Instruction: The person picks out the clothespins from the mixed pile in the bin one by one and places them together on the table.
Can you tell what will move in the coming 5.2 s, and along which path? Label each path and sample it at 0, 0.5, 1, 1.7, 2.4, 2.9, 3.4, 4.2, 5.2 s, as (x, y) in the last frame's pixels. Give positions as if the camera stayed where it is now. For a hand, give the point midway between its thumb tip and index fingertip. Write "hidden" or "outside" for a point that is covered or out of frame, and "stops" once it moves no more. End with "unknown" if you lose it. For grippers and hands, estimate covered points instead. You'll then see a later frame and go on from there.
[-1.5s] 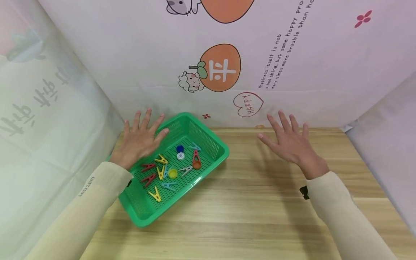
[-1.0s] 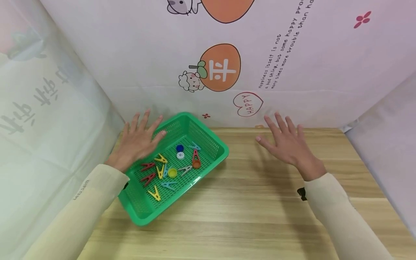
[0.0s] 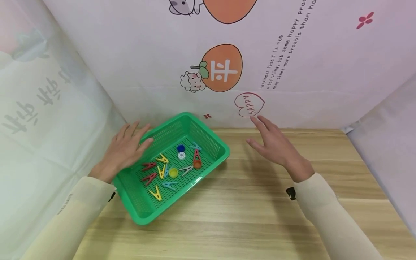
left hand: (155, 131) (147, 137) (142, 142) (139, 146) stops
right hand: (254, 128) (246, 129) (235, 132) (217, 137) (202, 143) (191, 146) (179, 150) (166, 154) (166, 156)

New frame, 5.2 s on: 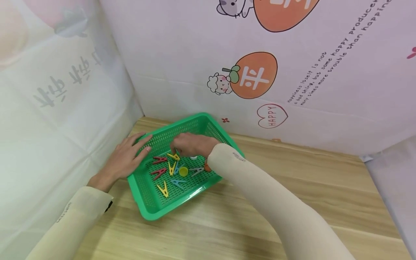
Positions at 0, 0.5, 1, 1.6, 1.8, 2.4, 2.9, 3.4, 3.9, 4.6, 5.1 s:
light blue clothespin: (177, 170) (177, 170) (177, 170) (177, 170) (177, 170) (177, 169) (174, 163) (180, 158) (189, 153) (211, 148) (229, 148)
right hand: (181, 155) (180, 161) (184, 166) (183, 167) (183, 166) (181, 165) (182, 162) (188, 159) (196, 155) (219, 150) (237, 151)

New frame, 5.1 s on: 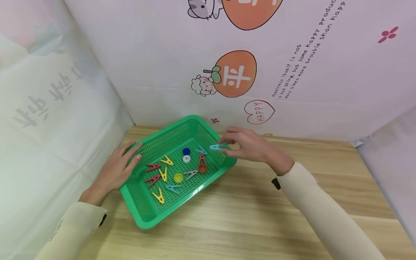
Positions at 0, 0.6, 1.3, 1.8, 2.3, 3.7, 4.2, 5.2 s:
light blue clothespin: (217, 147) (240, 146) (254, 150) (258, 151) (262, 150) (261, 155) (259, 156) (257, 158)
right hand: (224, 150) (246, 148) (260, 152) (263, 153) (267, 153) (265, 157) (263, 158) (260, 161)

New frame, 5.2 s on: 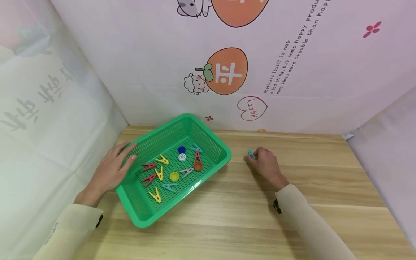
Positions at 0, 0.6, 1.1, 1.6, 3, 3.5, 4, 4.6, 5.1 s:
right hand: (255, 157) (257, 154) (256, 151) (251, 145) (223, 136) (211, 140) (202, 148) (197, 153) (198, 159)

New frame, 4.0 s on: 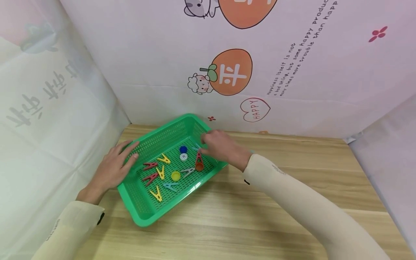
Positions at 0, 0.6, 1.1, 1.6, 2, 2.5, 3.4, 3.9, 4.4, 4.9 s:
red clothespin: (199, 157) (199, 157) (199, 157) (197, 157) (196, 157) (195, 157) (199, 152) (203, 149) (212, 145) (223, 138)
right hand: (205, 148) (200, 153) (199, 159) (200, 161) (201, 165) (200, 163) (203, 158) (208, 155) (214, 150) (228, 144)

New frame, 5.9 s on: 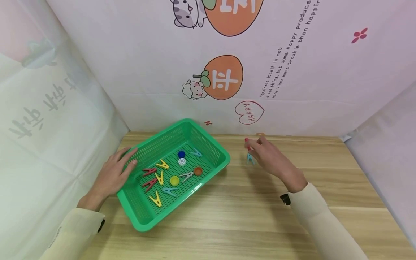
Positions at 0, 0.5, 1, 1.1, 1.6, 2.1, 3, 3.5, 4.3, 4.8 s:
red clothespin: (248, 144) (255, 150) (260, 154) (262, 154) (263, 156) (264, 158) (264, 158) (264, 158) (262, 158) (259, 156)
right hand: (251, 151) (258, 154) (263, 155) (264, 155) (266, 155) (268, 158) (267, 160) (267, 160) (266, 158) (258, 154)

